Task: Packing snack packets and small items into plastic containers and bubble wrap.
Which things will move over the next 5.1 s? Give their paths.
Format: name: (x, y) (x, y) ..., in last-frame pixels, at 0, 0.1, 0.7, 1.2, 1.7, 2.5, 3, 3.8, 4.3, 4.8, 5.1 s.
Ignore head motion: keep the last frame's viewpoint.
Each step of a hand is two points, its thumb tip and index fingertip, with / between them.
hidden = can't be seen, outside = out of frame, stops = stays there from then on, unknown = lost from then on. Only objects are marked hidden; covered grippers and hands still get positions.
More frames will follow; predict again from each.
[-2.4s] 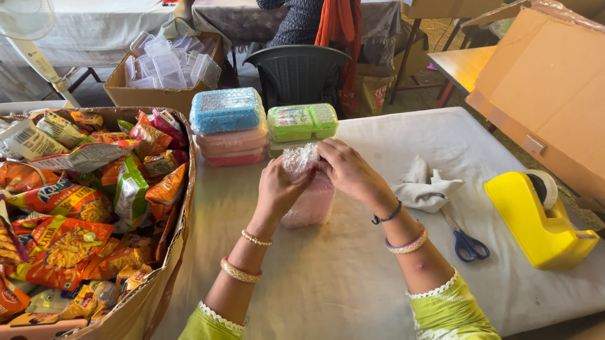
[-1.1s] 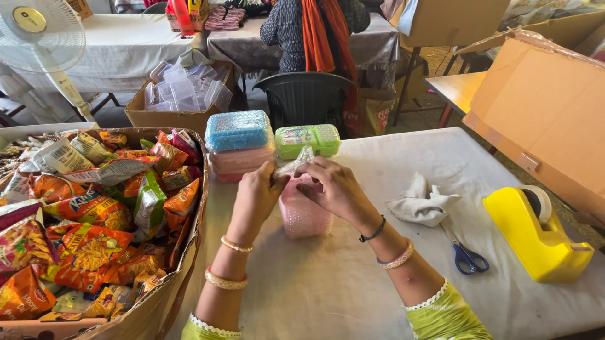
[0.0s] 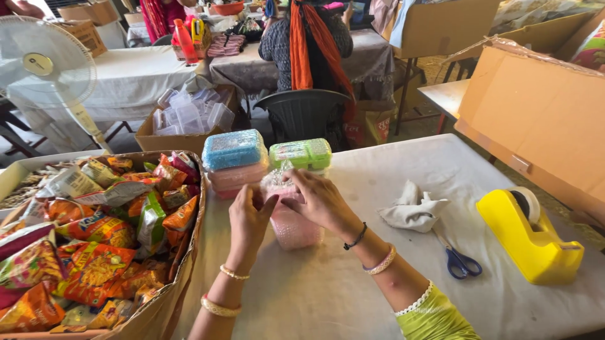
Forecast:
pink lunch box in bubble wrap: (294, 213) (294, 214) (303, 210) (308, 212) (305, 211) (306, 213) (304, 213) stops
left hand: (277, 196)/(261, 200) (273, 194)/(264, 195) (295, 209)/(292, 190) (300, 216)/(300, 193) (291, 200)/(291, 188) (288, 196)/(289, 186) (287, 194)/(288, 187) (295, 194)/(287, 182) (295, 194)/(283, 181) (298, 192)/(285, 180) (294, 183)/(290, 176)
right hand: (285, 202)/(286, 179) (283, 202)/(289, 179) (300, 176)/(304, 170) (296, 185)/(304, 182) (300, 180)/(302, 177) (303, 191)/(309, 179) (298, 187)/(302, 180) (307, 186)/(313, 180) (312, 186)/(314, 182) (302, 185)/(307, 177) (302, 180)/(309, 176)

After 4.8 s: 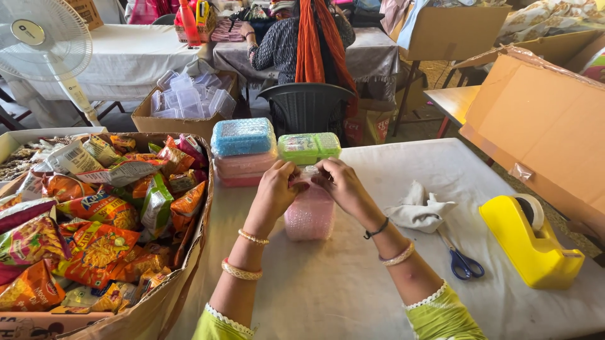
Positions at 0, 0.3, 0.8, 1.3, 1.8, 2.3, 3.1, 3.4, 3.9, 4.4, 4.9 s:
left hand: (307, 186)/(295, 173) (305, 177)/(302, 169) (301, 176)/(301, 176) (301, 170)/(300, 166) (301, 171)/(297, 168) (296, 170)/(293, 172) (291, 184)/(293, 181) (298, 182)/(295, 178) (302, 181)/(300, 177) (308, 211)/(303, 172) (309, 200)/(308, 175)

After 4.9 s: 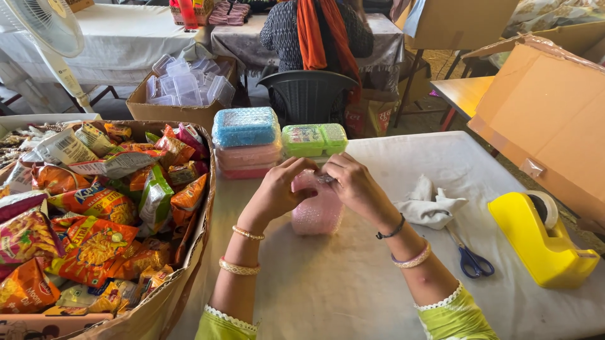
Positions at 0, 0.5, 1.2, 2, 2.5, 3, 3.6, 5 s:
left hand: (316, 194)/(316, 169) (309, 188)/(304, 173) (309, 180)/(304, 174) (311, 179)/(306, 180) (319, 184)/(314, 183) (322, 178)/(307, 162) (322, 182)/(305, 163) (313, 180)/(315, 170)
right hand: (327, 181)/(325, 174) (327, 177)/(324, 167) (317, 182)/(313, 171) (317, 180)/(314, 168) (319, 172)/(312, 159) (323, 175)/(312, 158) (323, 178)/(313, 162) (318, 181)/(320, 168)

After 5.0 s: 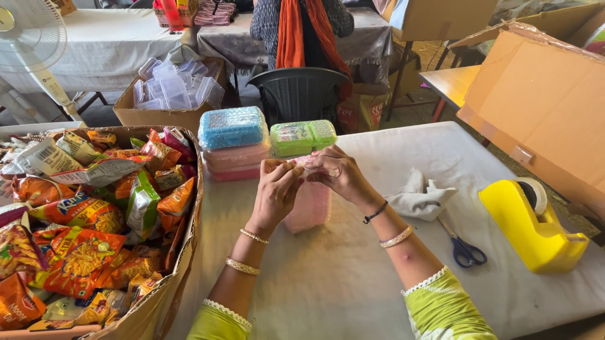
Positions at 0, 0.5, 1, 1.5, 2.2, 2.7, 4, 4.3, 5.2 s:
left hand: (302, 179)/(303, 169) (299, 178)/(301, 171) (304, 182)/(297, 154) (300, 178)/(302, 166) (308, 183)/(299, 164) (310, 184)/(300, 163) (308, 184)/(302, 175) (310, 185)/(305, 174) (312, 185)/(299, 162)
right hand: (307, 180)/(308, 166) (305, 177)/(305, 167) (312, 181)/(312, 161) (310, 178)/(311, 165) (310, 170)/(309, 161) (314, 170)/(307, 159) (306, 172)/(308, 149) (309, 178)/(302, 157) (316, 184)/(302, 160)

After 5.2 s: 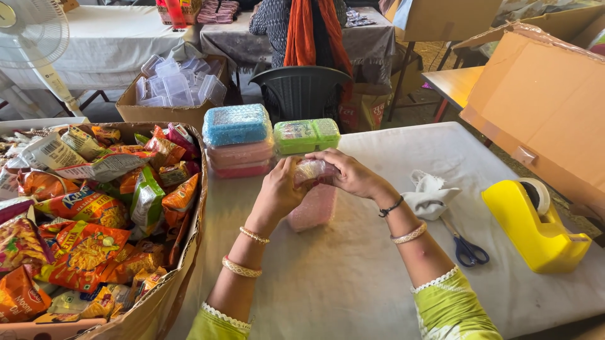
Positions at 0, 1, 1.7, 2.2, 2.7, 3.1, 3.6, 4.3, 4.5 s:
right hand: (320, 182)/(306, 158) (517, 174)/(520, 167) (582, 220)/(581, 227) (569, 226)/(578, 229) (586, 241)/(596, 238) (576, 237)/(573, 242) (435, 218)/(436, 218) (313, 181)/(317, 180) (313, 182)/(317, 180)

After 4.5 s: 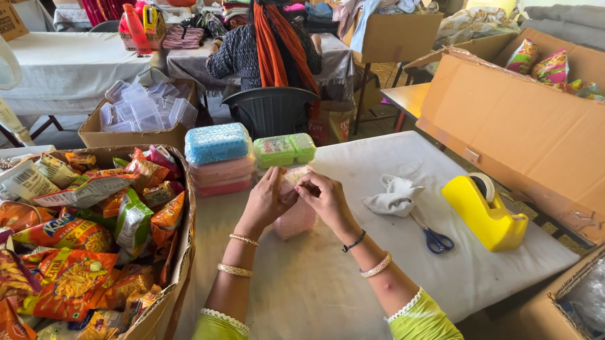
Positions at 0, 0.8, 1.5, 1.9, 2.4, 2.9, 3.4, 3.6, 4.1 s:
pink lunch box in bubble wrap: (295, 205) (298, 208) (299, 206) (296, 200) (286, 182) (294, 194) (295, 197) (290, 194) (311, 167)
left hand: (297, 191)/(285, 172) (310, 196)/(290, 178) (305, 188)/(289, 173) (302, 192)/(283, 168) (318, 212)/(319, 186) (276, 182)/(270, 170) (270, 188)/(268, 177) (266, 185)/(262, 175) (257, 185)/(265, 188)
right hand: (297, 188)/(301, 185) (305, 195)/(302, 167) (302, 192)/(297, 167) (306, 190)/(303, 160) (316, 174)/(309, 169) (321, 171)/(310, 174) (320, 174)/(314, 176) (329, 168)/(312, 175) (339, 162)/(340, 155)

